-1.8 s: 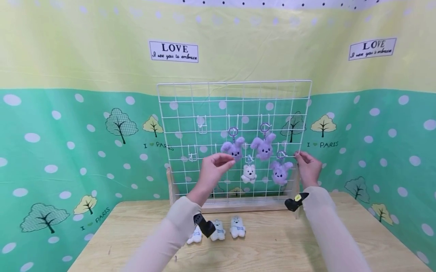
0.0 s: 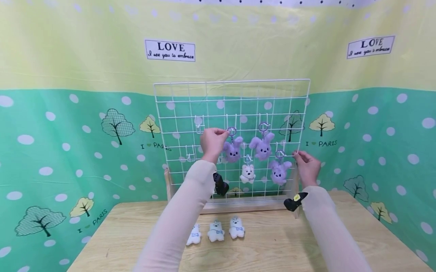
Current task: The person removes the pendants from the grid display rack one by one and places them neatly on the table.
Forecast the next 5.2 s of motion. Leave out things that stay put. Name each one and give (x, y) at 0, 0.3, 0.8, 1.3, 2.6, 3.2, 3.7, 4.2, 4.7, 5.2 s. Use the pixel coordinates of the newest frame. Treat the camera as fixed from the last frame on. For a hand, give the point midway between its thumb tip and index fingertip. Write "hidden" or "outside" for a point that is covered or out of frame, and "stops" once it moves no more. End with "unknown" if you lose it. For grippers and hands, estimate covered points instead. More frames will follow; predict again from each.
purple plush bunny pendant: (233, 151) (232, 150) (236, 151) (238, 156) (258, 215) (263, 240) (261, 241) (260, 235) (258, 230) (256, 226)
left hand: (226, 132) (225, 131) (228, 131) (231, 134) (255, 194) (261, 221) (258, 223) (255, 213) (253, 208) (253, 209)

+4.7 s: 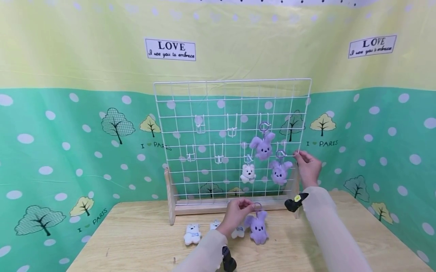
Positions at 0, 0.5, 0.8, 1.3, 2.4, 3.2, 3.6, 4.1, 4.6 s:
left hand: (253, 208) (253, 209) (251, 210) (249, 205) (244, 162) (248, 160) stops

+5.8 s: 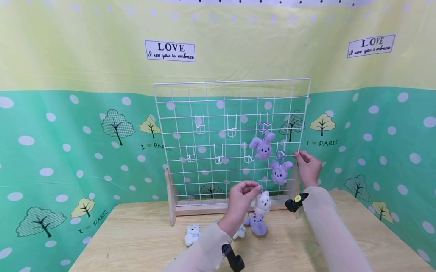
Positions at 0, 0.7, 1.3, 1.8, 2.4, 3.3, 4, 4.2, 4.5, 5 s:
white plush bear pendant: (262, 202) (266, 241) (264, 253) stops
left hand: (259, 188) (263, 225) (263, 237) (263, 237) (261, 239) (254, 188) (252, 146) (251, 142) (252, 137) (254, 130)

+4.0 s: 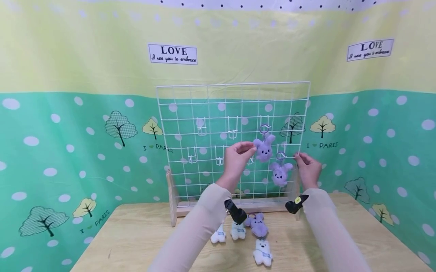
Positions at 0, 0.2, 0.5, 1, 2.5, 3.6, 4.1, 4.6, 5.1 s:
purple plush bunny pendant: (264, 150) (264, 150) (264, 150) (264, 150) (264, 150) (268, 154) (260, 165) (247, 186) (235, 212)
left hand: (253, 147) (252, 143) (252, 138) (255, 132) (261, 128) (264, 126) (256, 138) (242, 160) (230, 188)

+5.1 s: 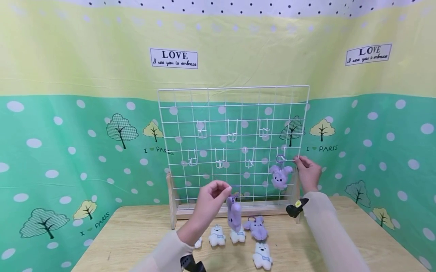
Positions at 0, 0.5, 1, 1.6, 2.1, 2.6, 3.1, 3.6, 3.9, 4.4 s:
purple plush bunny pendant: (234, 215) (232, 245) (230, 263) (239, 260) stops
left hand: (229, 190) (226, 220) (226, 244) (236, 238) (230, 233) (234, 241) (236, 233) (248, 201) (259, 188) (268, 176)

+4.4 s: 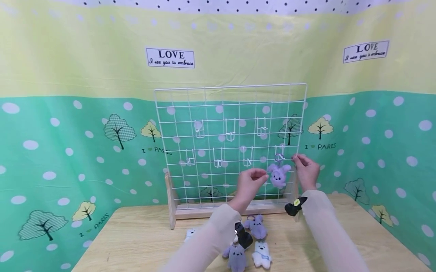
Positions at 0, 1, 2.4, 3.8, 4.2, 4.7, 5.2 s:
purple plush bunny pendant: (279, 177) (279, 177) (281, 177) (273, 185) (263, 199) (242, 216) (227, 231)
left hand: (267, 175) (275, 162) (278, 159) (269, 165) (259, 178) (237, 196) (220, 210)

